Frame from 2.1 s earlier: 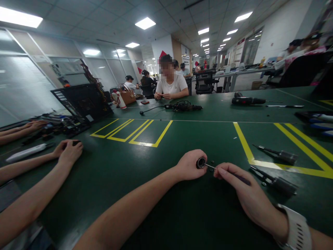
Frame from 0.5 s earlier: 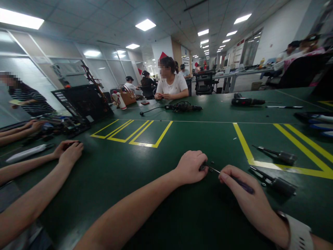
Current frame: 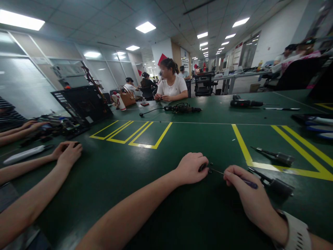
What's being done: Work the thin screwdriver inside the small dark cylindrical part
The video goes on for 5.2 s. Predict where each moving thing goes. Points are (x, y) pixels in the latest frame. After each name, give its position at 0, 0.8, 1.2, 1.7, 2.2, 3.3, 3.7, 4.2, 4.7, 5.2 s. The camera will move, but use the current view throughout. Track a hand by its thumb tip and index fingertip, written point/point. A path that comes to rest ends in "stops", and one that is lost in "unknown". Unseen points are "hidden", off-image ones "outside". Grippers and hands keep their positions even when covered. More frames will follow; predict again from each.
thin screwdriver with purple handle: (237, 178) (269, 160) (273, 193) (228, 219) (202, 224) (227, 175) (238, 173) (232, 198) (231, 204) (238, 213)
dark cylindrical metal part with shaft: (203, 167) hidden hidden (238, 168) (254, 172) (248, 162) (245, 158) (253, 167) stops
dark cylindrical metal part with shaft: (276, 186) (276, 186) (260, 188) (215, 218) (193, 231) (202, 221) (195, 177) (195, 168) stops
left hand: (208, 170)/(206, 168) (212, 173)/(220, 172) (214, 170)/(219, 170) (243, 173)/(247, 174) (267, 185)/(274, 177) (198, 235)/(210, 218) (197, 185)/(201, 171) (197, 169)/(197, 158) (198, 172)/(198, 159) (199, 174)/(199, 160)
right hand: (225, 171)/(226, 183) (257, 163)/(255, 160) (258, 198)/(255, 191) (222, 236)/(213, 232) (199, 246)/(190, 248) (230, 180)/(220, 176) (233, 173)/(224, 166) (219, 182)/(224, 204) (213, 194)/(219, 218) (224, 209)/(216, 206)

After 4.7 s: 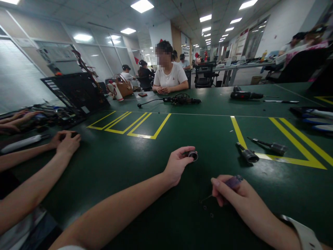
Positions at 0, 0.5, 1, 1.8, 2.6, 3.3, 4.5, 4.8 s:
thin screwdriver with purple handle: (225, 187) (231, 194) (224, 188) (220, 194) (228, 184) (231, 196) (228, 190) (226, 188)
dark cylindrical metal part with shaft: (193, 156) (194, 157) (196, 162) (196, 163) (194, 160) (195, 160) (198, 166) (197, 166)
left hand: (195, 160)/(195, 148) (196, 162)/(196, 149) (200, 165)/(200, 155) (199, 166)/(200, 156) (197, 164)/(198, 154) (197, 164)/(198, 154) (199, 165)/(203, 159) (199, 164)/(202, 158)
right hand: (209, 179)/(213, 199) (218, 191)/(211, 188) (213, 186)/(205, 180) (213, 190)/(204, 184) (221, 170)/(225, 193) (213, 189)/(220, 209) (215, 187)/(208, 181) (214, 187)/(208, 181)

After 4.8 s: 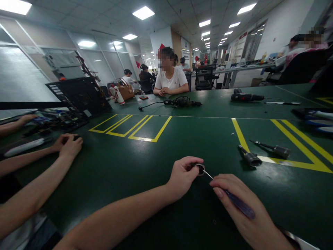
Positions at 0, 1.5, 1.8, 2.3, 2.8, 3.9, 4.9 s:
thin screwdriver with purple handle: (229, 194) (240, 204) (234, 195) (224, 194) (223, 195) (236, 190) (226, 176)
dark cylindrical metal part with shaft: (199, 169) (197, 164) (198, 165) (200, 166) (198, 168) (193, 156) (199, 156)
left hand: (201, 167)/(204, 162) (197, 169)/(200, 157) (198, 171)/(201, 157) (201, 172)/(204, 160) (198, 170)/(203, 162) (197, 165)/(196, 148) (209, 158)/(202, 158)
right hand: (217, 192)/(210, 185) (225, 194)/(232, 220) (222, 191)/(215, 191) (214, 193)/(206, 188) (213, 195)/(204, 190) (222, 184)/(217, 184) (224, 174)/(215, 172)

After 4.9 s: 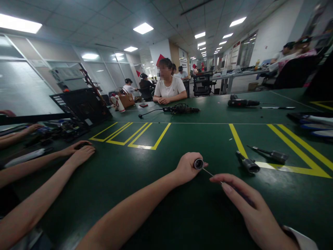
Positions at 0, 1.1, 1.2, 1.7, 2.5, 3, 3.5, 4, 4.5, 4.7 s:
thin screwdriver with purple handle: (224, 185) (220, 183) (221, 181) stops
right hand: (221, 183)/(213, 180) (221, 181)/(212, 180) (222, 179)/(213, 178) (222, 178)/(213, 179) (223, 178)/(214, 179) (222, 179)/(213, 180) (223, 177)/(214, 177) (222, 177)/(214, 178) (222, 178)/(213, 179) (223, 175)/(214, 176)

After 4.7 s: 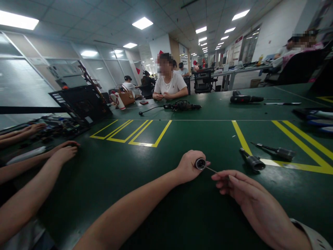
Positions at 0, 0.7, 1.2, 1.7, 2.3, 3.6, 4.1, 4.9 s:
thin screwdriver with purple handle: (225, 177) (226, 179) (227, 177) (228, 177) (229, 178) (232, 179) (227, 182) (226, 180)
left hand: (210, 164)/(203, 165) (211, 166)/(205, 167) (211, 166)/(204, 166) (206, 162)/(203, 164) (201, 163)/(202, 165) (209, 168)/(205, 160) (210, 168)/(204, 167) (205, 170)/(204, 168)
right hand: (228, 172)/(217, 174) (229, 174)/(219, 177) (229, 171)/(220, 174) (231, 172)/(223, 175) (230, 172)/(224, 175) (237, 169)/(233, 180) (225, 179)/(217, 181) (226, 174)/(219, 180)

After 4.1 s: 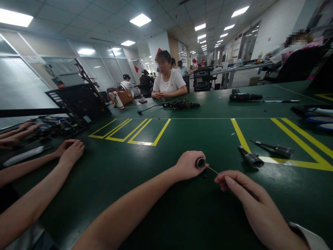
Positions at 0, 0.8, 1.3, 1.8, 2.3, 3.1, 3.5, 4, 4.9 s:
thin screwdriver with purple handle: (226, 180) (225, 178) (225, 182) (224, 175) (227, 186) (229, 177) (235, 177) (235, 177) (230, 187)
dark cylindrical metal part with shaft: (200, 163) (202, 166) (202, 168) (201, 166) (202, 166) (204, 170) (204, 172) (204, 173) (202, 167)
left hand: (209, 167)/(203, 165) (204, 168)/(203, 166) (204, 168)/(204, 168) (206, 167)/(204, 167) (204, 168)/(203, 167) (216, 178)/(210, 171) (216, 178)/(208, 175) (215, 177)/(208, 175) (210, 172)/(206, 168)
right hand: (224, 177)/(216, 179) (225, 172)/(218, 178) (220, 180)/(214, 183) (228, 168)/(220, 175) (219, 182)/(213, 185) (224, 170)/(220, 177) (223, 170)/(219, 177) (222, 169)/(218, 177) (219, 184)/(213, 186)

